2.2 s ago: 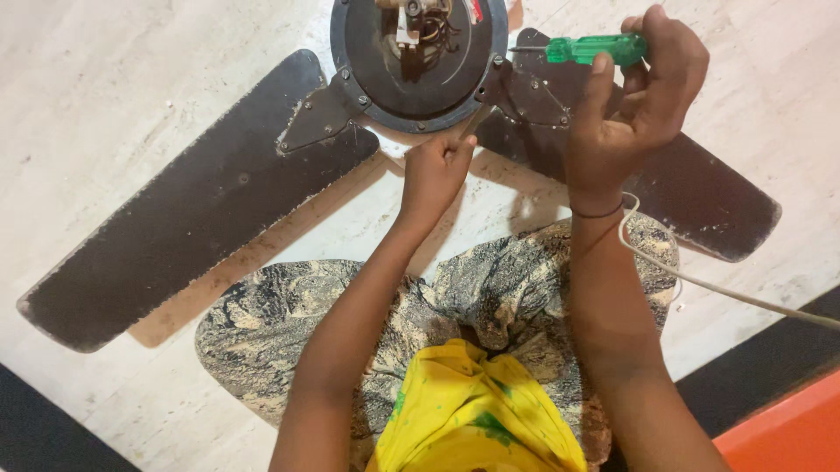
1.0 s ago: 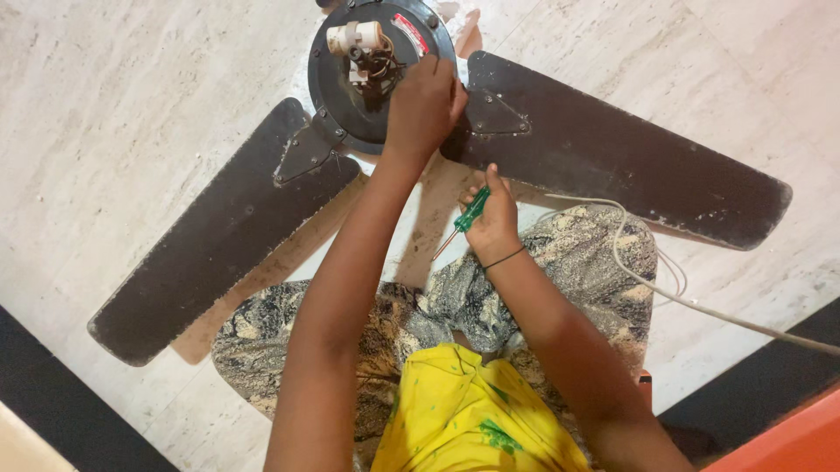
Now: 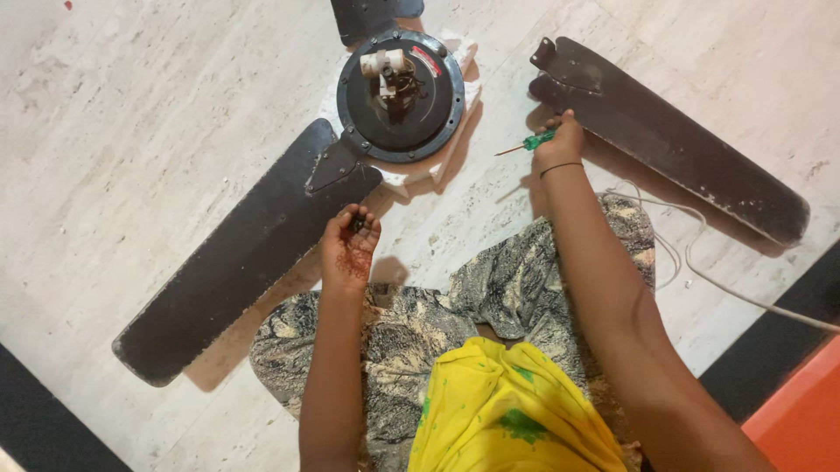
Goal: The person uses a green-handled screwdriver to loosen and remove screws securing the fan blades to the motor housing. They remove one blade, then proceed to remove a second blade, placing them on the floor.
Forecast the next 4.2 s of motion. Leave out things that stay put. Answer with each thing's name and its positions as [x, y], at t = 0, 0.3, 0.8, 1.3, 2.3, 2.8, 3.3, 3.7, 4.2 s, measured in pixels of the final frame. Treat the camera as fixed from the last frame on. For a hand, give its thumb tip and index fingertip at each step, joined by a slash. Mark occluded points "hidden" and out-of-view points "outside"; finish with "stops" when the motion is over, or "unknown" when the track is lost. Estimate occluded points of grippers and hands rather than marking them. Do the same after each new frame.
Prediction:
green-handled screwdriver: [533, 142] [551, 135] [562, 127] [573, 119] [334, 127] [335, 124] [329, 127] [314, 133] hidden
dark metal fan blade: [672, 142] [684, 143] [667, 132] [652, 132] [348, 237] stops
handful of small dark screws: [357, 223] [352, 217] [334, 211] [287, 205] hidden hidden hidden hidden hidden
left hand: [347, 216]/[353, 211] [338, 206]/[348, 204] [315, 200]/[330, 197] [276, 201]/[272, 190] [263, 192]/[253, 177] [280, 172]/[279, 158] [298, 162]/[297, 143] [331, 159]/[329, 140] [339, 158]/[336, 140]
right hand: [572, 103]/[563, 111] [583, 104]/[578, 111] [584, 103]/[575, 108] [592, 97]/[581, 100] [331, 119]/[325, 95] [328, 117]/[338, 96] [318, 121]/[331, 97] [305, 135]/[310, 107] [308, 168]/[274, 165]

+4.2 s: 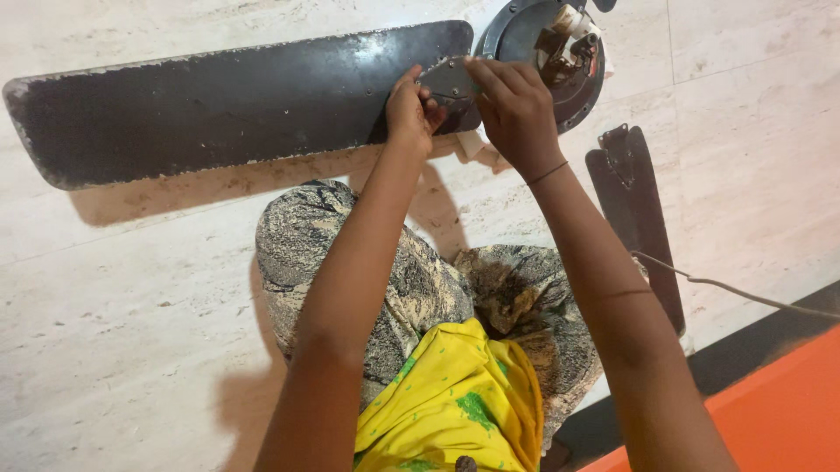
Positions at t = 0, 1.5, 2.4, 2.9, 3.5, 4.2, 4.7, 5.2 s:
green-handled screwdriver: hidden [522, 52] [519, 56] [519, 56] [521, 56] [517, 60] [538, 64] [545, 63]
left hand: [417, 86]/[418, 65] [429, 77]/[435, 61] [432, 81]/[437, 63] [430, 78]/[437, 63] [428, 79]/[436, 64] [428, 83]/[433, 65] [415, 90]/[422, 71] [401, 117]/[413, 106]
right hand: [481, 91]/[475, 61] [539, 43]/[541, 20] [523, 44]/[535, 30] [539, 47]/[534, 28] [545, 50]/[539, 29] [533, 51]/[531, 40] [554, 44]/[559, 31] [585, 52]/[594, 42]

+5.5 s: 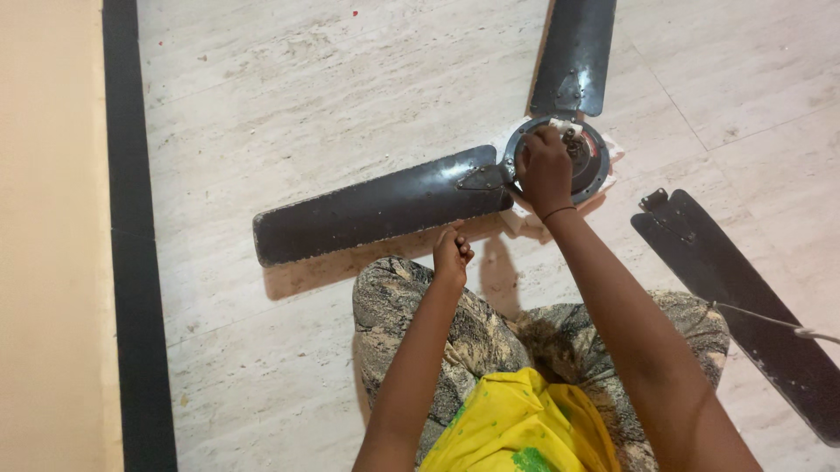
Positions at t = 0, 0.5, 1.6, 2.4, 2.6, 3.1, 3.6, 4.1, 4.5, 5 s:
green-handled screwdriver: [504, 161] [507, 159] [495, 162] [490, 157] [491, 156] [492, 160] [494, 157] [493, 158] [488, 157] [504, 159]
left hand: [456, 232]/[462, 224] [457, 228]/[462, 218] [461, 194]/[473, 192] [467, 192]/[477, 191] [467, 192]/[477, 191] [469, 192]/[479, 192] [467, 193]/[478, 193] [468, 193]/[478, 192] [464, 195]/[474, 195] [457, 203]/[466, 200]
right hand: [523, 148]/[523, 139] [515, 146]/[510, 137] [507, 155]/[495, 143] [502, 148]/[489, 131] [502, 144]/[493, 133] [499, 144]/[500, 141] [503, 142]/[499, 139] [505, 144]/[496, 138] [493, 150]/[488, 140] [507, 154]/[504, 141]

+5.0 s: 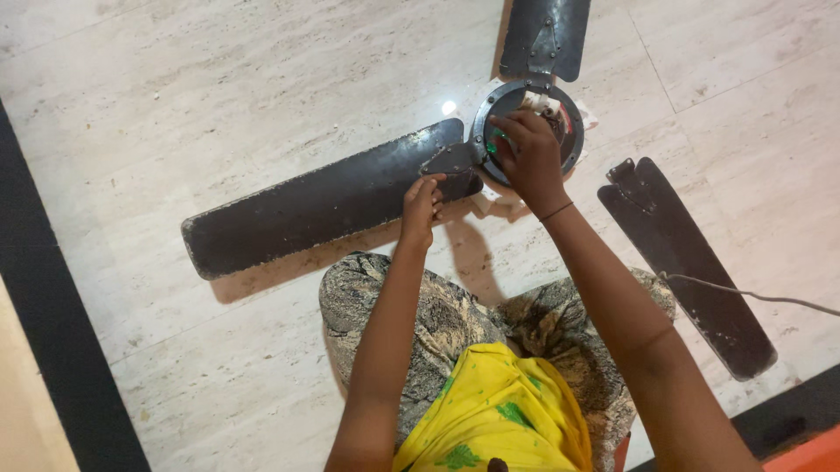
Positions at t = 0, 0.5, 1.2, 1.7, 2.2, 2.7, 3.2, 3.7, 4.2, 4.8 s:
green-handled screwdriver: [493, 144] [485, 150] [485, 148] [495, 147] [499, 152] [492, 153] [487, 154] [483, 154] stops
left hand: [434, 183]/[443, 179] [443, 177]/[453, 174] [455, 364]/[442, 362] [336, 358]/[323, 346] [522, 363]/[526, 359] [537, 378]/[540, 370] [650, 360]/[657, 353] [489, 251]/[473, 245] [425, 171]/[435, 179] [423, 171]/[433, 177]
right hand: [498, 138]/[495, 122] [488, 149]/[487, 132] [499, 146]/[494, 126] [509, 142]/[507, 122] [512, 147]/[507, 132] [507, 148]/[500, 132] [498, 149]/[497, 134] [488, 146]/[488, 131] stops

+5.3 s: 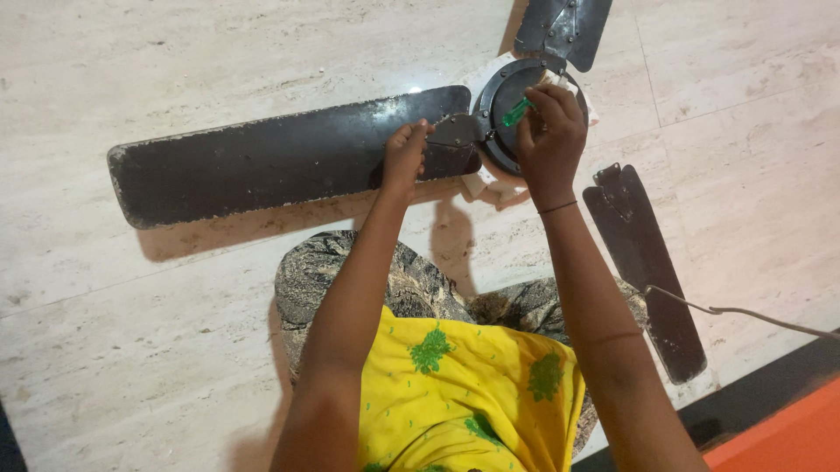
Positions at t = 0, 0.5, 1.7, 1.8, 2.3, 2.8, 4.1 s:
green-handled screwdriver: [514, 113] [518, 111] [515, 114] [515, 115] [518, 117] [526, 114] [533, 143]
left hand: [424, 124]/[433, 134] [425, 124]/[433, 134] [426, 124]/[435, 133] [426, 124]/[435, 133] [426, 124]/[434, 134] [425, 122]/[434, 131] [438, 135]/[438, 138]
right hand: [529, 112]/[527, 94] [531, 108]/[533, 86] [532, 114]/[525, 91] [524, 112]/[524, 95] [535, 115]/[533, 92] [541, 110]/[544, 94] [548, 144]/[555, 128]

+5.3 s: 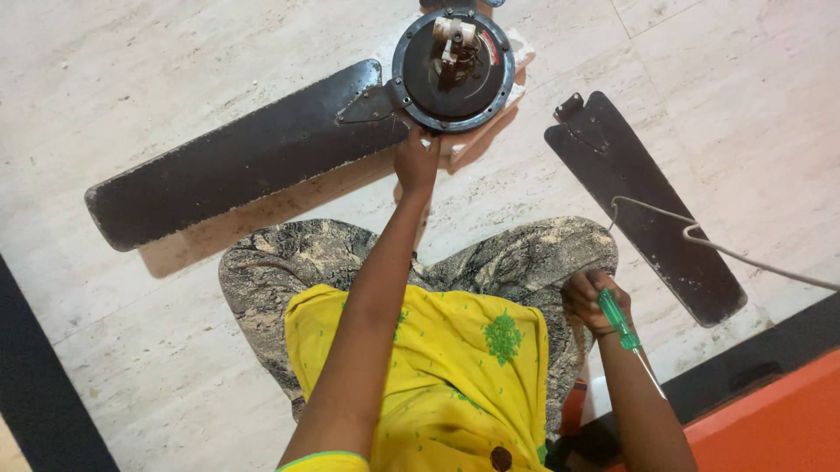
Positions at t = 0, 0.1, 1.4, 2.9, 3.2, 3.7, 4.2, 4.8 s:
green-handled screwdriver: [621, 325] [620, 326] [512, 300] [473, 61] [474, 60] [471, 63] [466, 61] [470, 48]
left hand: [439, 137]/[424, 132] [435, 137]/[424, 134] [334, 239]/[333, 227] [307, 235]/[324, 234] stops
right hand: [616, 294]/[601, 291] [612, 292]/[599, 290] [546, 288]/[535, 274] [486, 65]/[481, 36] [488, 66]/[479, 39] [488, 67]/[478, 41] [479, 67]/[469, 36] [459, 53]/[473, 29]

